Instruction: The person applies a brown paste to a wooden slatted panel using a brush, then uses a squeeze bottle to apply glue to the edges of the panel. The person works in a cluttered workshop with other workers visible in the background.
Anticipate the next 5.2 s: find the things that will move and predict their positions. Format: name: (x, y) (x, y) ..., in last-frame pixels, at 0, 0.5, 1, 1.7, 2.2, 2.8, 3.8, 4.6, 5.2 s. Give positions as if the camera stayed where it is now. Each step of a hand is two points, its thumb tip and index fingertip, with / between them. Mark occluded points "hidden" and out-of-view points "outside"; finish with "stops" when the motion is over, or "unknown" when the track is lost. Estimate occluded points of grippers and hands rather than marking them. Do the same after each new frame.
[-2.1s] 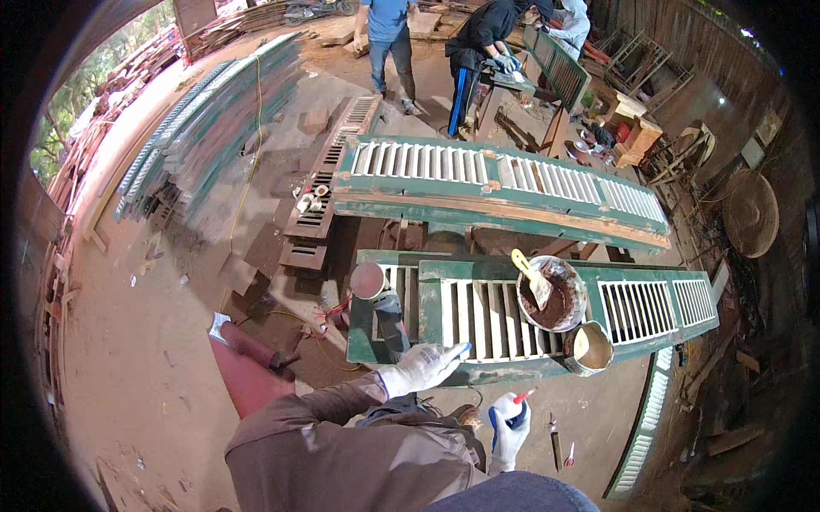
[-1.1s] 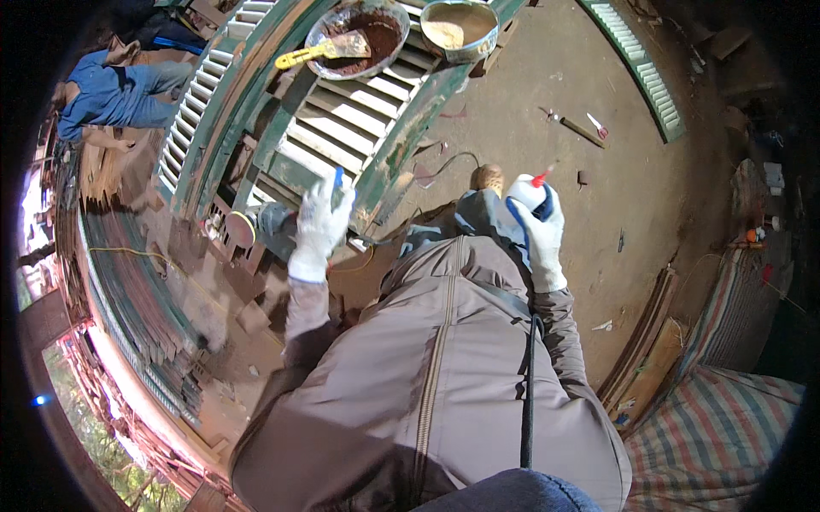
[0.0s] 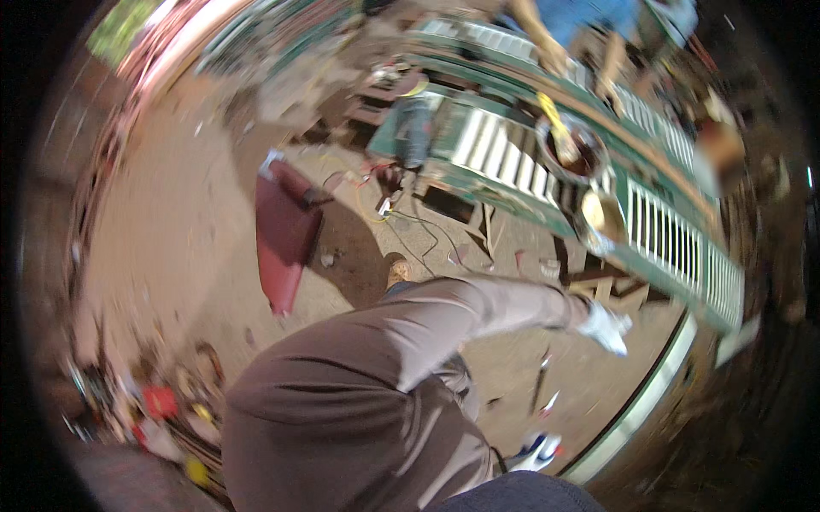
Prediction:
white squeeze glue bottle with red nozzle: (543, 449) (544, 443) (545, 436) hidden hidden (577, 472) (664, 375) (695, 359) (707, 347)
small round tub of tan powder: (600, 220) (600, 220) (600, 220) (600, 220) (600, 220) (615, 209) (585, 207) (579, 200) (595, 216)
left hand: (620, 353)/(623, 328) (632, 299)/(639, 271) (510, 187)/(507, 165) (558, 76)/(537, 57) (595, 173)/(599, 140) (593, 200)/(589, 190) (560, 210)/(560, 195) (562, 202)/(555, 187) (572, 215)/(560, 204)
right hand: (544, 441)/(554, 446) (577, 408)/(583, 406) (555, 419)/(561, 421) (536, 362)/(540, 370) (531, 423)/(534, 431) (582, 468)/(581, 476) (666, 370)/(667, 380) (695, 355)/(698, 359) (704, 342)/(708, 343)

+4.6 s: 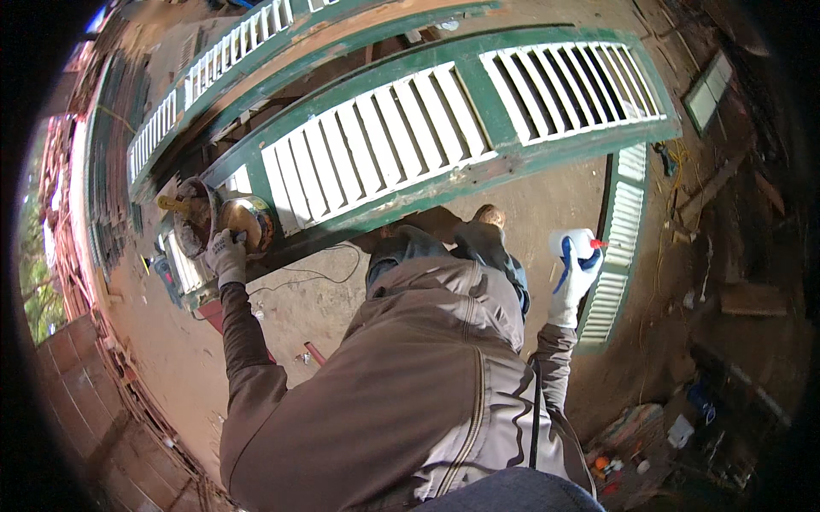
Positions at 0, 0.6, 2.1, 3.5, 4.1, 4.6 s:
white squeeze glue bottle with red nozzle: (577, 243) (604, 205) (557, 159) (521, 148) (531, 181) (546, 192)
small round tub of tan powder: (246, 224) (274, 213) (362, 160) (345, 180) (321, 187) (332, 192)
left hand: (243, 236)/(229, 234) (256, 238)/(247, 234) (361, 155)/(355, 141) (360, 176)/(349, 166) (353, 199)/(342, 182) (346, 199)/(331, 184)
right hand: (570, 242)/(590, 236) (589, 202)/(606, 193) (537, 151)/(548, 134) (506, 153)/(520, 128) (517, 189)/(543, 167) (526, 199)/(551, 183)

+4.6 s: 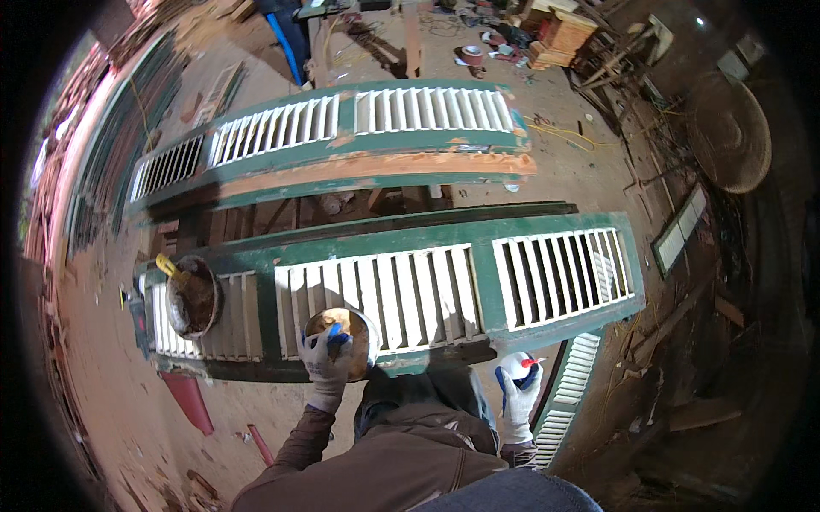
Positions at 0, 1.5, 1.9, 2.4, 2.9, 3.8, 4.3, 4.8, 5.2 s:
white squeeze glue bottle with red nozzle: (518, 367) (620, 305) (639, 287) (668, 288) (663, 295) (663, 286) (659, 280) (653, 276) (651, 276)
small round tub of tan powder: (342, 343) (326, 338) stops
left hand: (347, 343)/(337, 327) (323, 332)/(304, 331) (479, 301)/(467, 297) (612, 233)/(611, 223) (618, 258)/(611, 229) (624, 259)/(614, 230) (622, 264)/(621, 237) (623, 254)/(621, 228) (625, 256)/(621, 229)
right hand: (500, 372)/(523, 359) (612, 308)/(623, 297) (636, 292)/(640, 280) (663, 291)/(670, 283) (658, 298)/(664, 290) (657, 290)/(665, 277) (652, 286)/(661, 271) (647, 284)/(653, 267) (647, 283)/(650, 267)

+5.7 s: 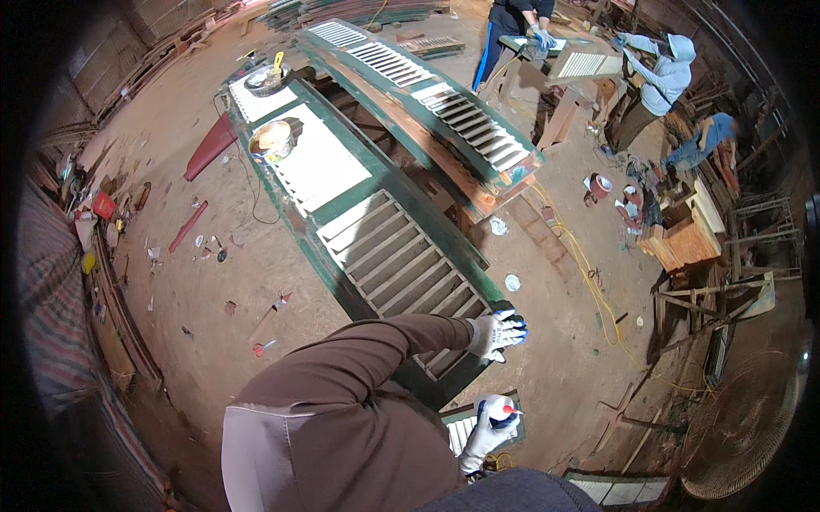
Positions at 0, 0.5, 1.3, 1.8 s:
left hand: (499, 362)/(522, 338) (487, 378)/(508, 348) (486, 369)/(510, 341) (493, 350)/(510, 321)

